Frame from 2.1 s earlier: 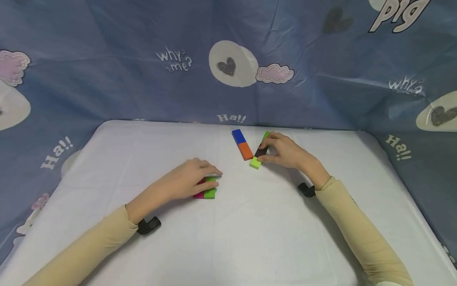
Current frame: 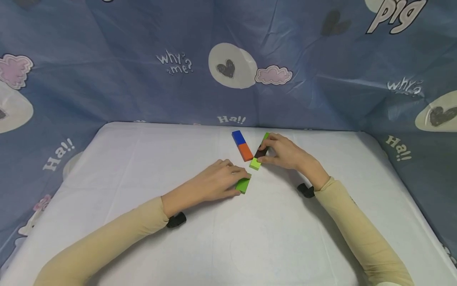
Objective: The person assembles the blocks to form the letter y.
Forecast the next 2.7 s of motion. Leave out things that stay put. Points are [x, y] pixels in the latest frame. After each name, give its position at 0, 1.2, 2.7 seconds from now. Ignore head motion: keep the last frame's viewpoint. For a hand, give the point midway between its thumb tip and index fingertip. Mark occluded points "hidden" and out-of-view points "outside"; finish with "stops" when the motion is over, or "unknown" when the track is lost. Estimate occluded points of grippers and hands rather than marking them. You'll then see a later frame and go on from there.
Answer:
green rectangular block: [243, 184] [250, 176] [250, 175]
left hand: [241, 185] [242, 178] [235, 199]

